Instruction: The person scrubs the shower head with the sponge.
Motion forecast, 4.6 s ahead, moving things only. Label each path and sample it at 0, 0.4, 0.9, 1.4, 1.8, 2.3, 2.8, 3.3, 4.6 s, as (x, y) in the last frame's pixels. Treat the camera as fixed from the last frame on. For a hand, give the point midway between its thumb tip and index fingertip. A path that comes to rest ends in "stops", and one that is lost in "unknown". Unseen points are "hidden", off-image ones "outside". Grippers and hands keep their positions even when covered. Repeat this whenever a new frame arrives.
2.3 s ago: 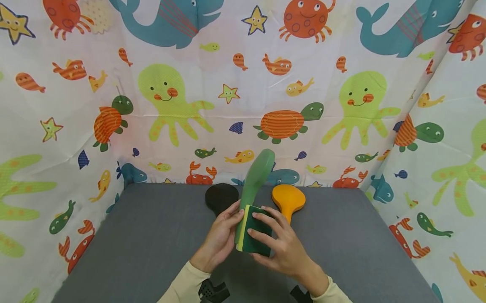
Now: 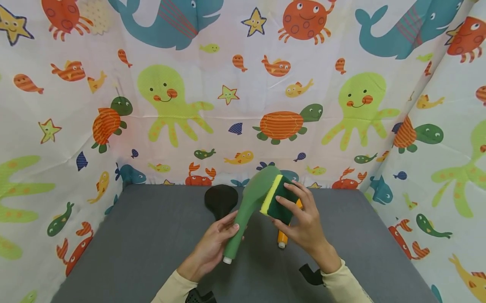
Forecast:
green shower head: (252, 195) (251, 198) (250, 200) (250, 199) (250, 197) (247, 200) (248, 205) (251, 210) (249, 202)
green and yellow sponge: (279, 199) (281, 198) (285, 195) (285, 197) (281, 202) (283, 203) (289, 201) (294, 199) (289, 197)
left hand: (243, 216) (240, 218) (239, 220) (239, 219) (240, 217) (235, 220) (233, 224) (230, 228) (240, 219)
right hand: (276, 207) (278, 206) (283, 203) (283, 206) (278, 210) (280, 211) (288, 208) (295, 202) (286, 202)

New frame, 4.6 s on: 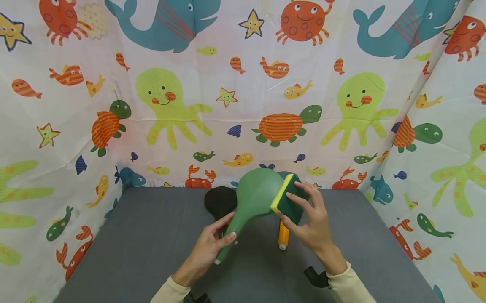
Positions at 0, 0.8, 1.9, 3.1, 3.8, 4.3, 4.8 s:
green and yellow sponge: (289, 199) (275, 210) (279, 207) (277, 207) (288, 202) (275, 212) (267, 220)
right hand: (286, 204) (270, 216) (275, 212) (272, 212) (283, 207) (271, 218) (263, 226)

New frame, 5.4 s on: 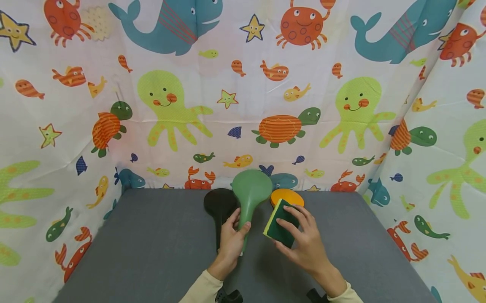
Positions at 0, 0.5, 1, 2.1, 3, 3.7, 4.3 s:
green shower head: (249, 198) (253, 199) (253, 204) (256, 210) stops
green and yellow sponge: (281, 223) (289, 228) (291, 228) (289, 227) (285, 222) (274, 222) (271, 224)
left hand: (247, 213) (253, 213) (252, 215) (257, 223) (241, 226) (218, 223) (221, 225)
right hand: (277, 230) (283, 234) (286, 234) (284, 233) (280, 228) (269, 228) (266, 230)

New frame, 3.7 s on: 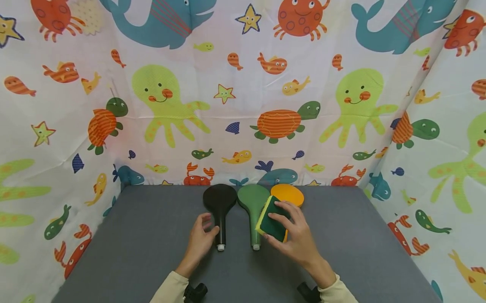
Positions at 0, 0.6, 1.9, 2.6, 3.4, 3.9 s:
black shower head: (220, 206) (220, 207) (214, 208) (216, 193) (239, 196) (244, 200)
green and yellow sponge: (273, 219) (269, 220) (271, 221) (273, 216) (266, 212) (262, 214)
left hand: (217, 219) (220, 221) (213, 223) (211, 217) (230, 222) (236, 226)
right hand: (268, 224) (264, 226) (265, 227) (268, 221) (262, 220) (258, 222)

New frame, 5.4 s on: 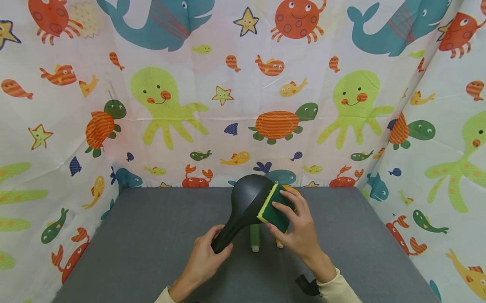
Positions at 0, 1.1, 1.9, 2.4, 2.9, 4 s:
black shower head: (245, 206) (245, 211) (248, 215) (248, 210) (245, 212) (246, 218)
green and yellow sponge: (276, 208) (272, 214) (282, 207) (271, 213) (267, 217) (270, 208)
right hand: (271, 213) (269, 220) (277, 211) (266, 220) (262, 224) (266, 212)

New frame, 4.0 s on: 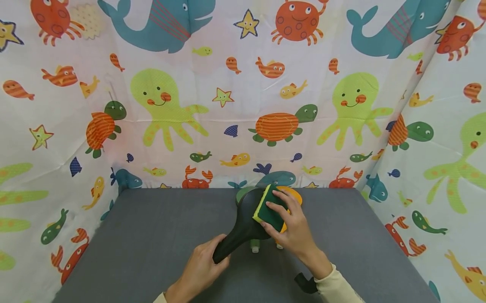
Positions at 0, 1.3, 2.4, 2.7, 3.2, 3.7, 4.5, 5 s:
black shower head: (246, 219) (247, 220) (234, 232) (239, 208) (240, 201) stops
green and yellow sponge: (270, 209) (268, 199) (249, 206) (247, 213) (252, 212) (263, 210) (275, 205) (271, 208)
left hand: (231, 245) (233, 243) (233, 238) (233, 234) (233, 230) stops
right hand: (266, 213) (263, 202) (244, 212) (242, 219) (247, 221) (260, 217) (271, 208) (267, 212)

